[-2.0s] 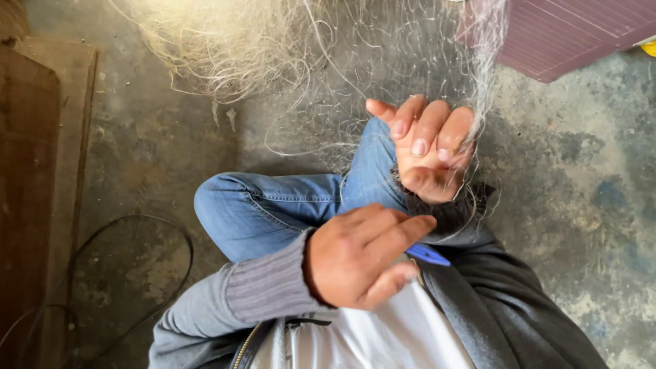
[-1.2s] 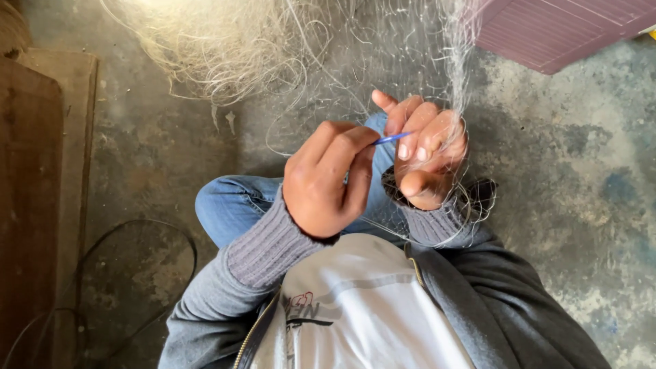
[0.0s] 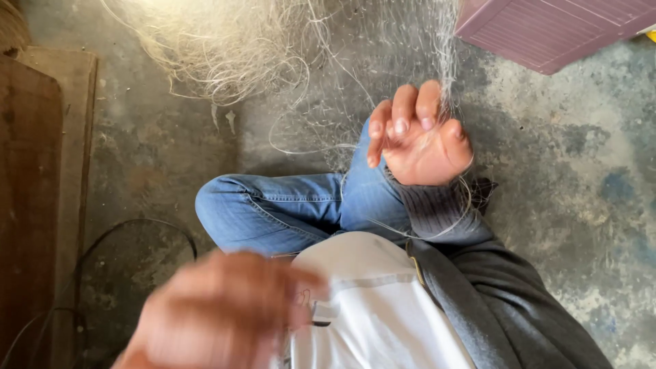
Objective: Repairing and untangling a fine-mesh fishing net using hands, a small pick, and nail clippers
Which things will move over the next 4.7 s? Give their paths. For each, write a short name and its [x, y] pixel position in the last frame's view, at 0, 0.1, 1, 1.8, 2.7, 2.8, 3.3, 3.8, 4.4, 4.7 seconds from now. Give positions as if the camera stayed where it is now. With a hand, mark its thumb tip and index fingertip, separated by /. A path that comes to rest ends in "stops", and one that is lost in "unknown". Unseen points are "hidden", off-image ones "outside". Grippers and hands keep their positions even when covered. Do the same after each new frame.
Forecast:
blue plastic netting needle: [280, 182] [269, 187] [267, 115] hidden [400, 227] [397, 232] [340, 182] [375, 245] [349, 177] [342, 174]
fine-mesh fishing net: [446, 62] [441, 62] [439, 72] [471, 78] [455, 81] [454, 80] [460, 74] [442, 65] [463, 71] [445, 72]
left hand: [252, 327]/[269, 317] [288, 192]/[306, 179] [275, 125]/[289, 119] [356, 193]/[361, 184] [403, 233]/[421, 240] [399, 247]/[420, 256] [336, 194]/[346, 184] [374, 245]/[382, 241] [348, 184]/[353, 182] [341, 181]/[348, 180]
right hand: [447, 125]/[424, 128] [434, 133]/[422, 128] [391, 172]/[426, 135] [404, 172]/[442, 142] [394, 190]/[439, 156] [393, 184]/[437, 156] [408, 175]/[440, 141] [372, 138]/[424, 111] [412, 153]/[447, 123] [398, 165]/[432, 125]

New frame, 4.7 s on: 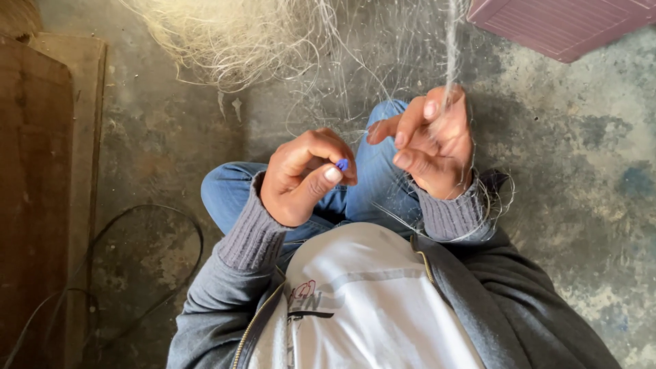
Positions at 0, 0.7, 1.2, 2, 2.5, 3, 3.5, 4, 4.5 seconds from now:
blue plastic netting needle: [341, 165] [337, 166] [330, 159] [374, 264] outside [449, 238] [375, 110] [379, 57] [402, 106]
fine-mesh fishing net: [451, 59] [441, 60] [435, 63] [463, 59] [465, 52] [481, 29] [481, 25] [449, 27] [450, 29]
left hand: [340, 172]/[347, 171] [335, 172]/[343, 173] [324, 167]/[335, 168] outside outside/[415, 350] [433, 235]/[446, 227] [372, 116]/[377, 109] [366, 54]/[377, 57] [388, 95]/[386, 93]
right hand: [400, 156]/[436, 115] [394, 156]/[425, 116] [391, 167]/[421, 127] [414, 145]/[444, 123] [414, 142]/[448, 114] [462, 97]/[454, 94] [472, 93]/[461, 91] [442, 89]/[431, 88] [445, 87]/[429, 91]

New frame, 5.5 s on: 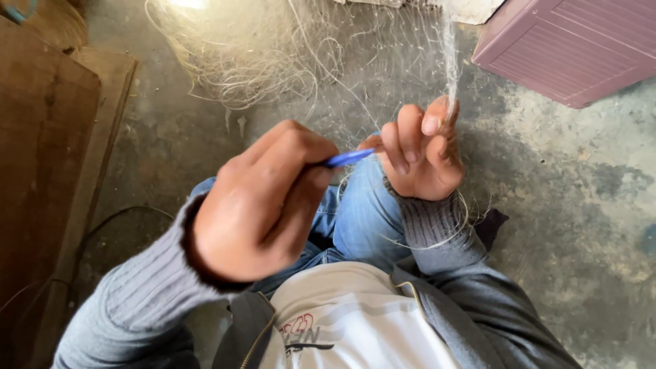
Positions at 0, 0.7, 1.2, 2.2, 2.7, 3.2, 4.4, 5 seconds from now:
blue plastic netting needle: [340, 160] hidden hidden hidden hidden [360, 205] [378, 181] [272, 275]
fine-mesh fishing net: [451, 67] [433, 71] [435, 62] [409, 75] [411, 99] [417, 61] [412, 82] [384, 66]
left hand: [318, 167]/[333, 164] [283, 154]/[314, 151] [204, 177]/[224, 175] [275, 154]/[309, 155] [383, 155]/[420, 157] [336, 213]/[372, 196] [389, 195]/[393, 208] [239, 357]/[250, 360]
right hand: [438, 143]/[431, 133] [387, 148]/[416, 119] [391, 144]/[421, 113] [373, 131]/[400, 112] [379, 141]/[399, 113] [437, 107]/[398, 103] [423, 142]/[385, 136] [349, 135]/[367, 115]

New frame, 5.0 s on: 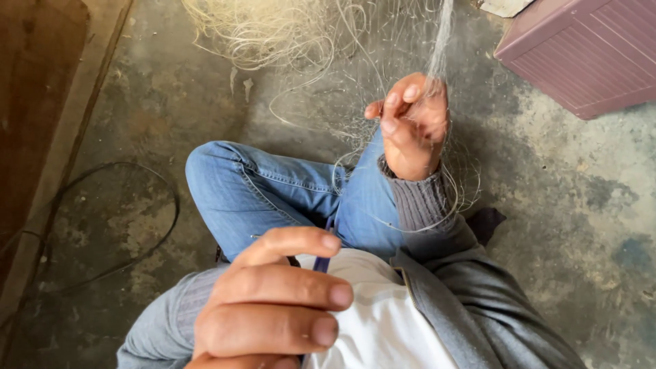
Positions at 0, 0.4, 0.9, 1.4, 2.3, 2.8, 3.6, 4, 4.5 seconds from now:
blue plastic netting needle: [321, 266] [361, 289] [389, 207] [416, 130] [327, 133] [314, 119] [305, 106] [373, 129] [393, 150]
fine-mesh fishing net: [440, 47] [445, 45] [484, 52] [457, 51] [468, 49] [497, 8] [606, 12] outside outside
left hand: [287, 357]/[296, 359] [343, 258]/[344, 257] [366, 122]/[374, 115] [402, 122]/[409, 108] [322, 130]/[328, 126] [310, 118]/[318, 116] [305, 100]/[312, 99] [375, 131]/[381, 131] [389, 148]/[393, 149]
right hand: [384, 118]/[410, 99] [397, 99]/[415, 98] [434, 118]/[451, 112] [419, 123]/[423, 115] [519, 130]/[429, 103] [470, 73]/[460, 65] [561, 84]/[548, 70] [522, 98]/[531, 82] outside

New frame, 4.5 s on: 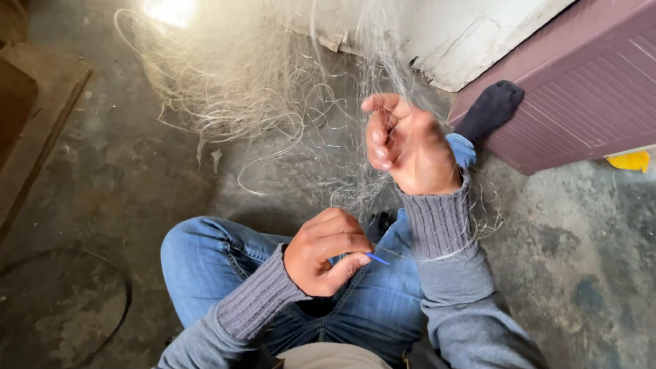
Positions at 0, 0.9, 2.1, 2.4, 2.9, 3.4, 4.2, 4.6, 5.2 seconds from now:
blue plastic netting needle: [372, 256] [294, 240] [395, 247] [389, 248] [378, 293] outside [392, 355] stops
fine-mesh fishing net: [387, 70] [504, 141] [496, 146] [505, 144] [490, 150] [510, 157] [573, 181] [582, 218] [544, 192]
left hand: [369, 257]/[371, 253] [296, 250]/[298, 241] [400, 252]/[400, 239] [393, 249]/[394, 238] [390, 277]/[395, 269] outside [310, 290]/[308, 294] [291, 284]/[292, 281] [261, 286]/[261, 285]
right hand: [426, 118]/[369, 105] [488, 211]/[474, 197] [423, 214]/[467, 206] [435, 208]/[470, 200] [445, 219]/[461, 204] [475, 238]/[472, 206] [614, 276]/[529, 233] [598, 290]/[521, 258] [563, 262]/[496, 238]

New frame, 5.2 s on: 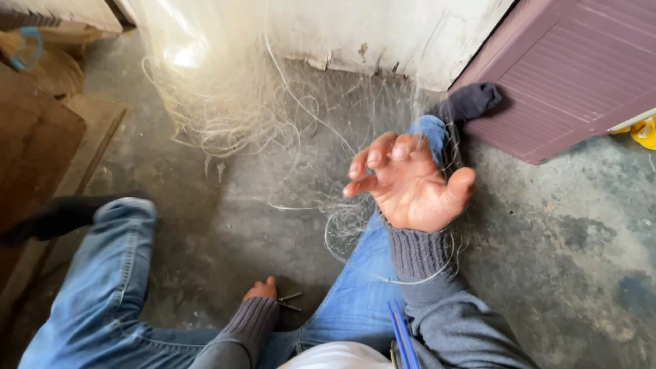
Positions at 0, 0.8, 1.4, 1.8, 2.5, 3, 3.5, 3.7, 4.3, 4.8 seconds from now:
fine-mesh fishing net: [430, 108] [393, 100] [371, 98] [356, 96] [351, 104] [354, 105] [370, 96] [369, 101] [365, 105] [361, 105]
metal nail clippers: [289, 301] [289, 301] [289, 301] [252, 235] [272, 181] [281, 192] [242, 254] [235, 216] [284, 174] [288, 176]
left hand: [270, 286]/[271, 286] [289, 287]/[290, 286] [301, 290]/[300, 284] [271, 243]/[255, 219] [294, 169]/[276, 160] [303, 177]/[289, 176] [255, 249]/[246, 238] [253, 209]/[243, 194] [303, 169]/[291, 158] [306, 170]/[293, 160]
right hand: [467, 174]/[398, 157] [428, 157]/[372, 151] [381, 161]/[345, 154] [361, 160]/[334, 148] [324, 172]/[328, 152] [329, 174]/[341, 153] [346, 161]/[355, 141] [341, 169]/[354, 151] [334, 179]/[352, 155] [328, 174]/[347, 154]

